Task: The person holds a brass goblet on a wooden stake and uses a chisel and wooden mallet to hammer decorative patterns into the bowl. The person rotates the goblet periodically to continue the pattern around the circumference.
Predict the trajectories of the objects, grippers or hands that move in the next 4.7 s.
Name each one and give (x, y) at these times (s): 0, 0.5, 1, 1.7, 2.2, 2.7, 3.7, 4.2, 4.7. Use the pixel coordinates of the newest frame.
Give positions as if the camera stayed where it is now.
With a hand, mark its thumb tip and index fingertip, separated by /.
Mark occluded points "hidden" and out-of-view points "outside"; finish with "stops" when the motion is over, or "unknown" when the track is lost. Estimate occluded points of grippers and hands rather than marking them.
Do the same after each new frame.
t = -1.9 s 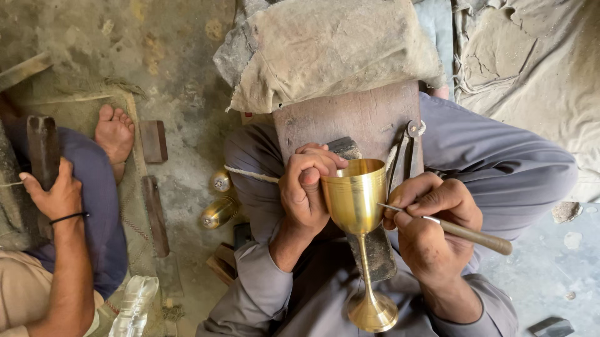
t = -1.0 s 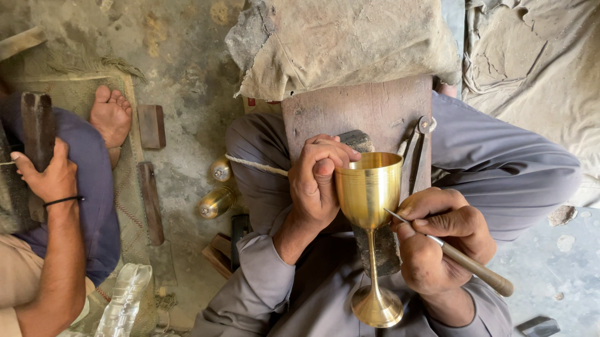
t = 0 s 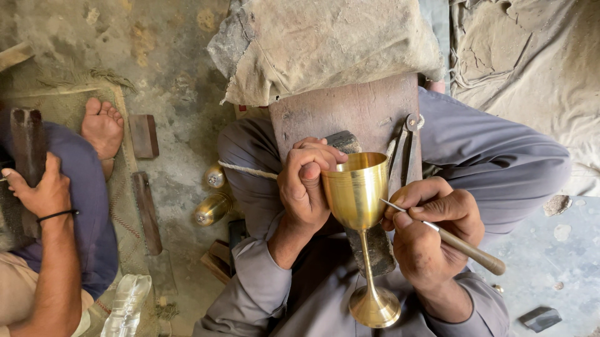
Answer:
brass goblet: (360, 215) (360, 214) (361, 214) (366, 210) (366, 207) (365, 204) (357, 225) (370, 226) (367, 226)
small pointed chisel: (448, 238) (446, 248) (443, 249) (443, 252) (434, 259) (421, 262) (451, 233) (441, 230) (430, 239)
left hand: (314, 167)/(326, 164) (316, 166)/(326, 162) (317, 165)/(329, 158) (325, 157)/(335, 151) (327, 153)/(334, 146) (331, 150)/(335, 146) (373, 182)/(390, 168) (397, 165)/(415, 150) (393, 166)/(411, 148)
right hand: (406, 212)/(420, 216) (406, 220)/(420, 223) (403, 218)/(419, 221) (406, 218)/(423, 224) (401, 222)/(418, 228) (385, 225)/(403, 231) (405, 208)/(409, 207) (396, 207)/(406, 207) (383, 216)/(391, 213)

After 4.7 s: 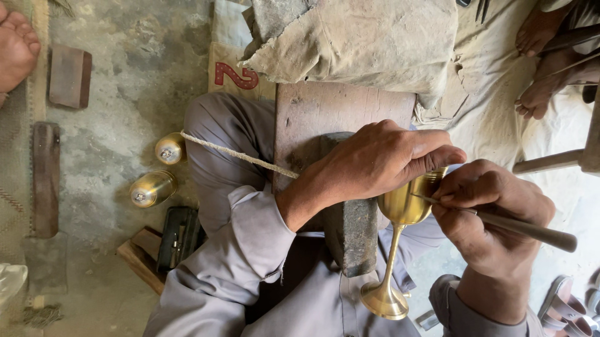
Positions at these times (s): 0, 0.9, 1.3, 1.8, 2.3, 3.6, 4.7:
brass goblet: (401, 215) (404, 214) (410, 212) (408, 217) (414, 208) (421, 173) (360, 106)
small pointed chisel: (497, 221) (511, 224) (513, 223) (495, 231) (446, 288) hidden (385, 161)
ragged grey-beige cloth: (352, 42) (352, 42) (352, 42) (352, 42) (352, 42) (352, 42) (358, 29)
left hand: (451, 162)/(452, 152) (449, 162)/(441, 155) (450, 158)/(437, 154) (446, 160)/(430, 154) (437, 144)/(420, 136) (389, 220)/(379, 217) (338, 80)/outside
right hand: (445, 203)/(451, 201) (457, 222)/(466, 221) (457, 224)/(468, 223) (455, 231)/(460, 230) (441, 288)/(399, 258) (435, 165)/(408, 165) (351, 147)/(375, 118)

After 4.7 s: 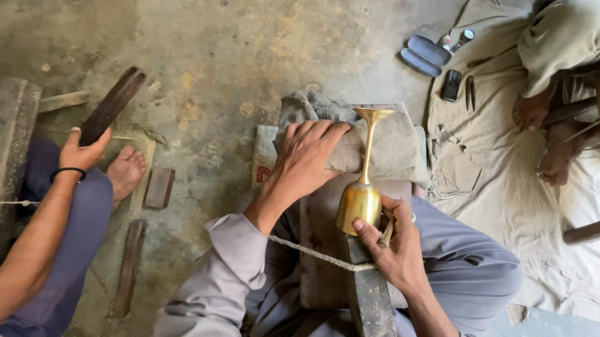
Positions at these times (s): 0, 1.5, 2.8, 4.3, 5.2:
brass goblet: (362, 192) (380, 191) (358, 201) stops
small pointed chisel: (387, 232) (398, 223) (287, 311) (333, 162) (327, 169)
wooden mallet bar: hidden hidden hidden (416, 67) (354, 73)
white rope: (319, 256) (318, 180) (265, 206) stops
ragged grey-beige cloth: (354, 140) (355, 154) stops
left hand: (343, 175)/(346, 123) (242, 224)/(238, 220) (297, 316)/(293, 306) (352, 168)/(339, 161) (352, 176)/(336, 181)
right hand: (357, 222)/(376, 199) (367, 226)/(397, 204) outside (469, 77)/(454, 42) (420, 58)/(397, 41)

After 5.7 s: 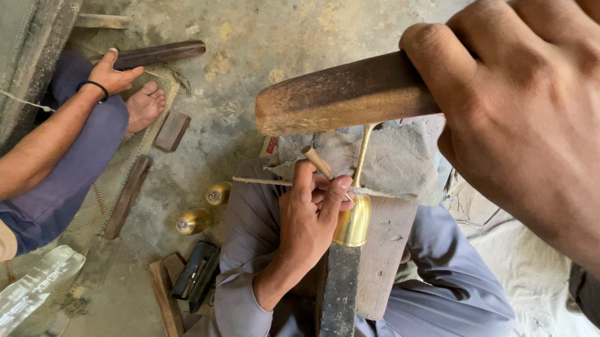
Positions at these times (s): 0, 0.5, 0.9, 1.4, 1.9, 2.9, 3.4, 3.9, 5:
small pointed chisel: (324, 169) (325, 170) (324, 171) (334, 178) (353, 189) (374, 188) (387, 189) (397, 200) hidden
wooden mallet bar: (370, 92) (355, 75) (373, 102) (409, 120) (438, 138) (490, 151) (493, 174) (496, 190) (483, 226)
left hand: (345, 180)/(330, 178) (346, 183)/(332, 182) (349, 184)/(334, 184) (358, 190)/(338, 191) (374, 200)/(355, 198) (386, 205)/(370, 194) (392, 211)/(380, 191) (400, 214)/(393, 191) (391, 227)/(387, 207)
right hand: (453, 75)/(424, 43) (430, 80)/(420, 52) (437, 83)/(411, 47) (480, 99)/(456, 61) (520, 125)/(495, 82) (525, 169)/(538, 132) (525, 186)/(539, 155) (531, 213)/(545, 183) (526, 240)/(552, 208)

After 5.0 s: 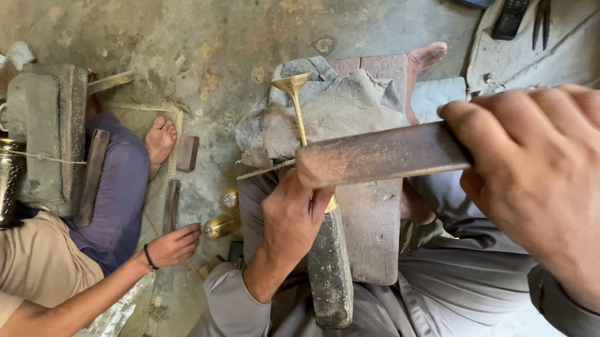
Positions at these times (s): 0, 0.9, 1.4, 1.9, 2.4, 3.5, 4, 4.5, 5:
brass goblet: (303, 140) (303, 140) (303, 140) (303, 140) (303, 140) (281, 182) (272, 176) stops
small pointed chisel: hidden (347, 162) (356, 158) (358, 151) (291, 146) (318, 129) (324, 134) (321, 140) (314, 145)
wooden mallet bar: (403, 154) (470, 100) (430, 125) (452, 116) (586, 192) (573, 134) (485, 142) outside outside
left hand: (336, 182)/(321, 163) (356, 178)/(343, 157) (359, 179)/(349, 152) (360, 175)/(349, 153) (312, 159)/(304, 149) (312, 162)/(317, 130) (311, 169)/(322, 139) (309, 166)/(320, 140) (302, 172)/(311, 142)
right hand: (467, 155)/(460, 108) (472, 144)/(494, 120) (471, 154)/(472, 123) (473, 151)/(477, 113) (542, 226)/(556, 216) (526, 206)/(543, 180) (509, 198)/(521, 145) (581, 240)/(587, 249) outside

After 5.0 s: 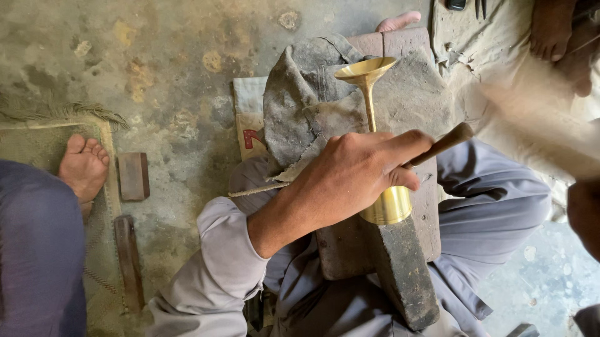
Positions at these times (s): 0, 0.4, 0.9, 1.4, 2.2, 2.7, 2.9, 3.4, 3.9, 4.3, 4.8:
small pointed chisel: (434, 150) (413, 160) (395, 166) (378, 166) (397, 187) (382, 182) (377, 172) (361, 173) (341, 169) (334, 176) (289, 175)
wooden mallet bar: (548, 131) (560, 98) (522, 113) (533, 55) (535, 150) (507, 129) (558, 48) (485, 30) (395, 70) (359, 118) (429, 156)
left hand: (421, 183)/(422, 147) (412, 193)/(410, 161) (399, 198)/(398, 163) (396, 190)/(383, 169) (401, 197)/(414, 173) (394, 195)/(385, 175) (386, 198)/(379, 172) (378, 194)/(369, 172) (363, 185)/(352, 170) (357, 191)/(344, 175) (335, 189)/(317, 174)
right hand: (564, 187)/(563, 186) (562, 170)/(560, 165) (572, 156)/(567, 147) (578, 139)/(570, 125) (598, 193)/(582, 169) (591, 156)/(561, 127) (583, 141)/(546, 112) (544, 107)/(502, 82) (483, 116)/(451, 83) (441, 121)/(403, 81) (506, 158)/(483, 111)

